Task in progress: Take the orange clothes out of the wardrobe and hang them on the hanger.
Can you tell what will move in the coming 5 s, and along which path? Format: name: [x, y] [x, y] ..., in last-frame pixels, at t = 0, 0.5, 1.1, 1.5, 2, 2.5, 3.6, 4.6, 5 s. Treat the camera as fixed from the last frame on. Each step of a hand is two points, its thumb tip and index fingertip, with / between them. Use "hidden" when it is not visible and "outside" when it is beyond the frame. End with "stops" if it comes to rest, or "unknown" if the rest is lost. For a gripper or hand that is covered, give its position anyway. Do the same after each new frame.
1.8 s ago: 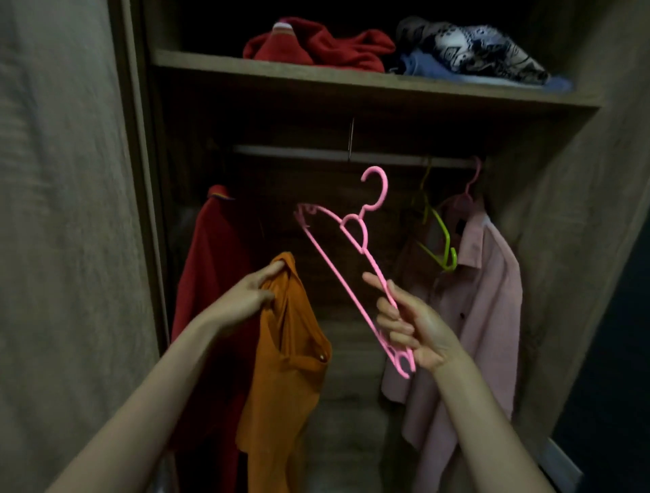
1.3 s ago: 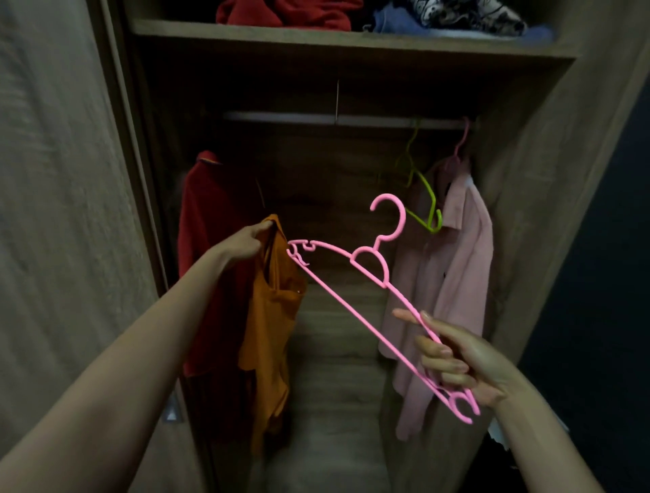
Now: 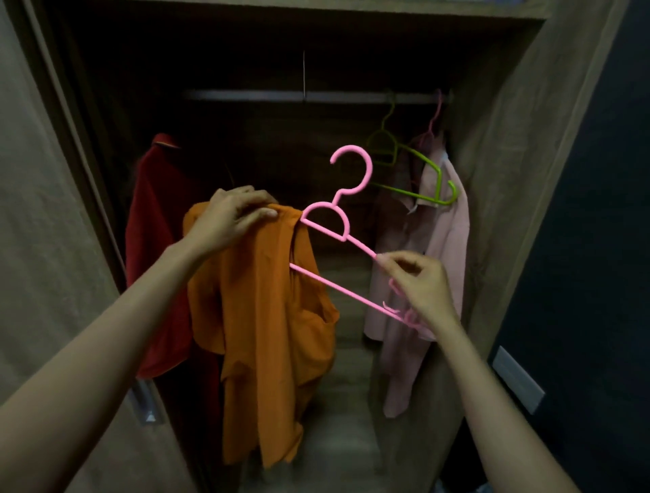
orange T-shirt: [264, 325] [253, 312] [316, 335] [331, 334] [311, 340] [315, 338] [187, 267] [152, 177] [152, 177]
pink plastic hanger: [325, 231] [308, 204] [313, 245] [316, 219] [325, 225] [345, 218] [249, 154] [245, 145] [245, 145]
left hand: [272, 211]/[274, 205] [254, 195]/[259, 191] [266, 229]/[271, 220] [272, 219]/[278, 212] [273, 213]/[283, 208] [233, 206]/[239, 220] [94, 198]/[40, 150] [90, 187]/[41, 140] outside
right hand: [385, 256]/[381, 258] [306, 318]/[306, 297] [409, 259]/[407, 280] [413, 246]/[419, 226] [392, 250]/[384, 250] [410, 255]/[402, 263] [255, 184]/[254, 189] [226, 178]/[239, 152] outside

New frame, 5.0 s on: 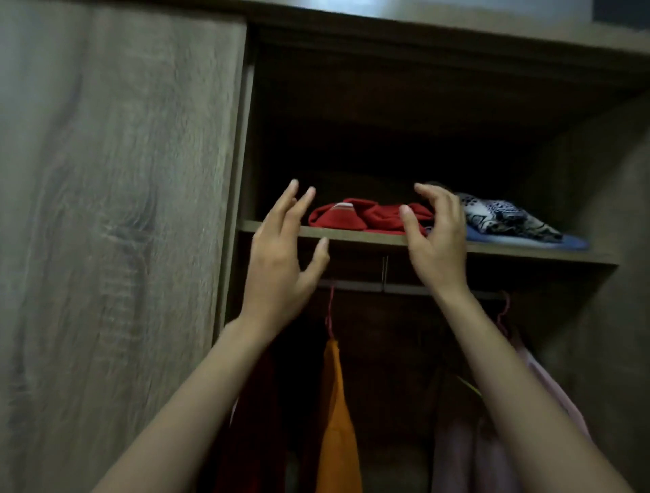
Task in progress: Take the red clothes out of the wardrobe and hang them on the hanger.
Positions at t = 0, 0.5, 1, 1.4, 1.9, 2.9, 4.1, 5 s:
red polo shirt with gold logo: [368, 217] [363, 220] [386, 194] [411, 266] outside outside outside outside
left hand: [326, 239]/[309, 190] [348, 214]/[342, 208] [366, 134]/[364, 139] [414, 149]/[410, 166] outside/[389, 473] [392, 485]/[394, 486] outside/[376, 491] [391, 390]/[381, 428]
right hand: [406, 207]/[418, 187] [385, 221]/[387, 218] [463, 154]/[438, 181] [536, 183]/[499, 215] [475, 450]/[465, 480] [443, 482]/outside [518, 459]/[508, 490] [522, 368]/[505, 364]

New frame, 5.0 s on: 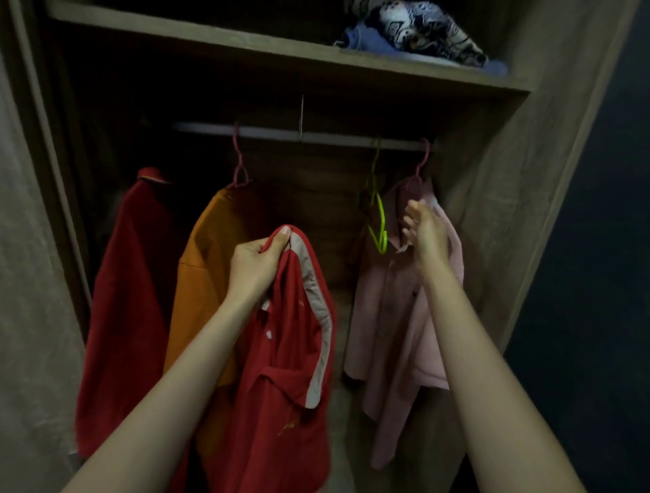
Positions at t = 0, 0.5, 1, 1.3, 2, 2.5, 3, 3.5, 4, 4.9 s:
red polo shirt with gold logo: [284, 376] [288, 338] [277, 351] [273, 374] [313, 358] [339, 382] [292, 364] [302, 382] [328, 379] [364, 394]
lime green plastic hanger: [378, 215] [376, 202] [382, 229] [385, 300] [380, 304] [390, 295] [376, 271] [323, 273] [356, 256] [400, 270]
left hand: [285, 227]/[280, 262] [279, 221]/[276, 256] [284, 223]/[288, 245] [283, 245]/[283, 258] [352, 255]/[352, 247] [362, 260]/[345, 255] [346, 237]/[326, 237] [284, 254]/[283, 237] [319, 233]/[309, 232] [332, 234]/[340, 235]
right hand: [418, 206]/[405, 205] [369, 189]/[370, 186] [383, 222]/[361, 221] [438, 322]/[388, 310] [409, 318]/[385, 320] [441, 293]/[428, 306] [372, 357]/[390, 352] [434, 326]/[427, 321] [424, 273]/[420, 266] [440, 260]/[430, 256]

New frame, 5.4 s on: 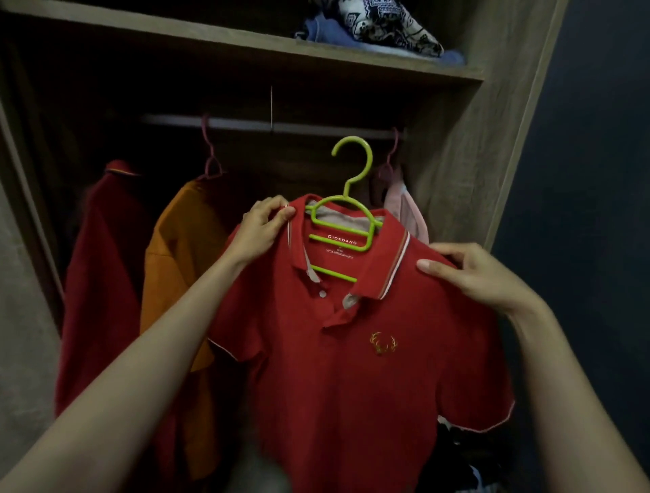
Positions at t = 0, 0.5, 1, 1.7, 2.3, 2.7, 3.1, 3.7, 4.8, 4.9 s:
red polo shirt with gold logo: [350, 356] [352, 330] [315, 294] [302, 293] [329, 286] stops
lime green plastic hanger: [341, 230] [333, 220] [283, 174] [282, 168] [279, 169] [279, 169] hidden hidden hidden hidden
wooden sliding wardrobe door: [22, 346] [22, 346] [22, 346] [22, 346] [22, 346] [22, 346] outside outside [128, 326] [154, 322]
left hand: [294, 206]/[293, 219] [228, 202]/[219, 169] [35, 187]/outside [33, 196]/outside [36, 227]/outside [38, 298]/outside [40, 336]/outside [47, 335]/outside [248, 367]/[246, 324] [267, 364]/[269, 321]
right hand: [418, 264]/[403, 260] [383, 246]/[376, 243] [307, 202]/[306, 208] [294, 200]/[296, 202] [228, 287]/[244, 258] [129, 442]/[144, 406] [76, 475]/[124, 448] [85, 472]/[111, 467] [296, 430]/[303, 431] [312, 427]/[319, 428]

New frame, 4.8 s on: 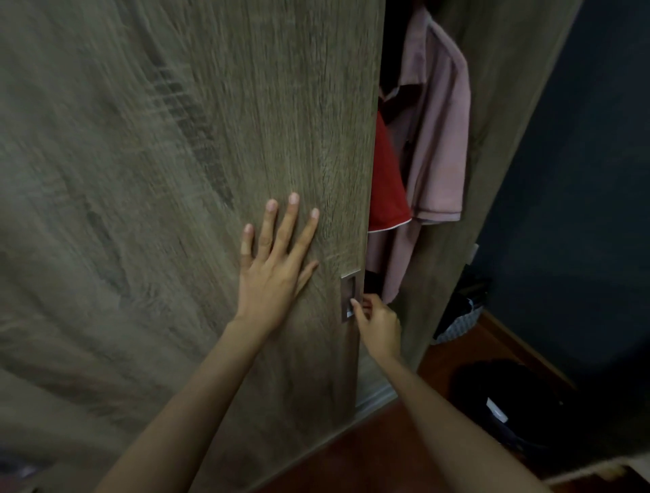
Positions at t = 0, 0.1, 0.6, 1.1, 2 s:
wooden sliding wardrobe door: [188, 234] [216, 225] [323, 195] [371, 183] [387, 182]
left hand: [313, 254]/[308, 208] [330, 247]/[330, 200] [394, 224]/[409, 179] [432, 206]/[448, 168] [439, 208]/[457, 165]
right hand: [357, 300]/[361, 300] [370, 294]/[374, 294] [422, 269]/[424, 272] [446, 258]/[457, 260] [454, 253]/[466, 246]

